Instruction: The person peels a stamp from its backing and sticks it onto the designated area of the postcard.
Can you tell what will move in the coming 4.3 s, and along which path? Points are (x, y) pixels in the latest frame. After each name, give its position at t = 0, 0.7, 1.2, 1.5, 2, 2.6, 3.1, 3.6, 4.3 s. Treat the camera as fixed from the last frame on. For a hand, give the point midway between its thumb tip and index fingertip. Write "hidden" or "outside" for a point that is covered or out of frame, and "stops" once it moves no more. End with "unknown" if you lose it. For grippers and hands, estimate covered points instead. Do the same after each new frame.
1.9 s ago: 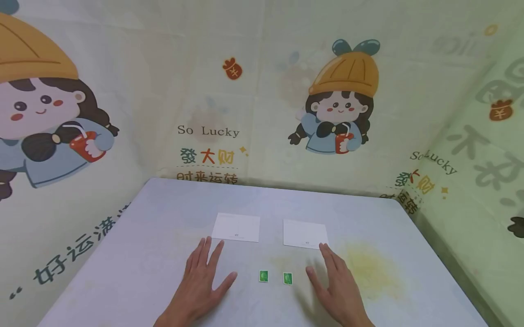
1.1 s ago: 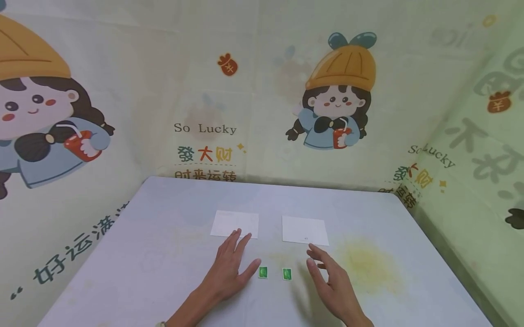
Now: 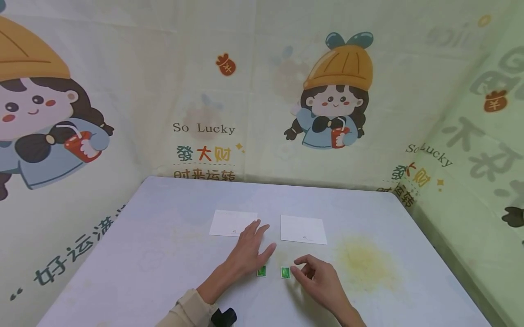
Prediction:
left hand: (271, 238) (278, 234) (282, 231) (282, 232) stops

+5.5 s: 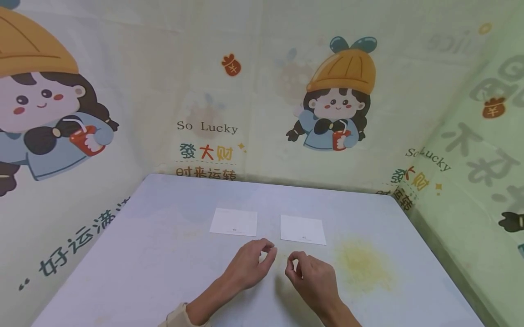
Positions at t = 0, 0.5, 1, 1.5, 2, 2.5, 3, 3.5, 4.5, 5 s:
left hand: (275, 252) (280, 261) (283, 264) (283, 266) (281, 265) (278, 268) stops
right hand: (293, 265) (292, 267) (288, 271) (286, 272) (283, 273) (284, 272) (283, 271) (282, 271) (290, 267) (294, 265)

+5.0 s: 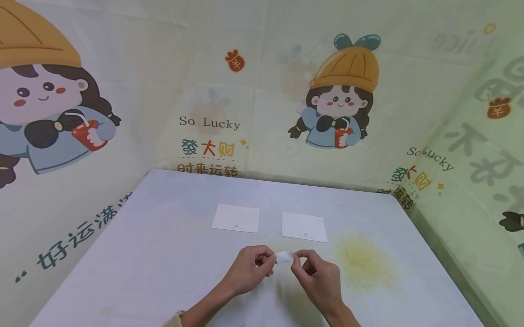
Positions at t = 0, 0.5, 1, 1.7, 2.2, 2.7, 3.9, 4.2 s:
green postage stamp: (284, 257) (281, 256) (280, 257) (283, 263) (283, 264) (284, 266) (304, 254) (310, 249)
small white stamp backing paper: (283, 257) (281, 256) (280, 257) (283, 262) (283, 264) (283, 265) (304, 270) (304, 270)
right hand: (296, 262) (299, 262) (290, 268) (282, 278) (285, 279) (287, 274) (309, 261) (315, 256)

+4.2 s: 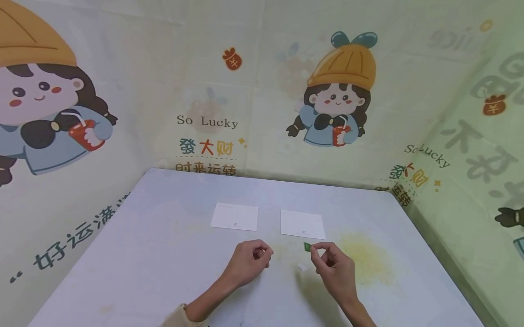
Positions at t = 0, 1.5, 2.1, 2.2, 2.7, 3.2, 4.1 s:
green postage stamp: (308, 247) (317, 234) (321, 230) (322, 230) (322, 228) (323, 225) (322, 222)
left hand: (271, 257) (279, 238) (281, 234) (281, 233) (281, 231) (283, 228) (284, 228)
right hand: (313, 254) (322, 238) (326, 233) (327, 232) (328, 230) (329, 227) (328, 224)

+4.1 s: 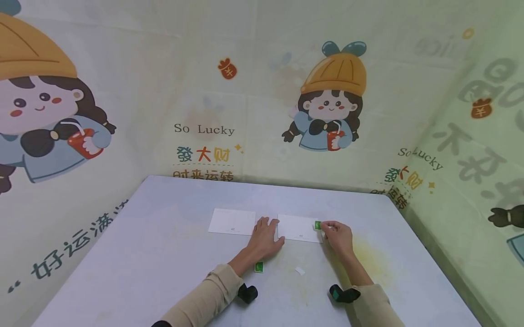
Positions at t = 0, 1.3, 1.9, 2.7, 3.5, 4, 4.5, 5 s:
right hand: (324, 227) (322, 224) (321, 225) (321, 226) (322, 226) (320, 225) (314, 230) (311, 231)

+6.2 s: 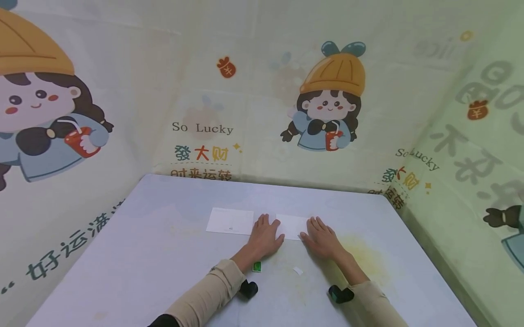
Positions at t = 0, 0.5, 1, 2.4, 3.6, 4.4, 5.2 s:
left hand: (281, 231) (281, 231) (280, 232) (281, 231) (275, 226) (263, 232) (235, 234)

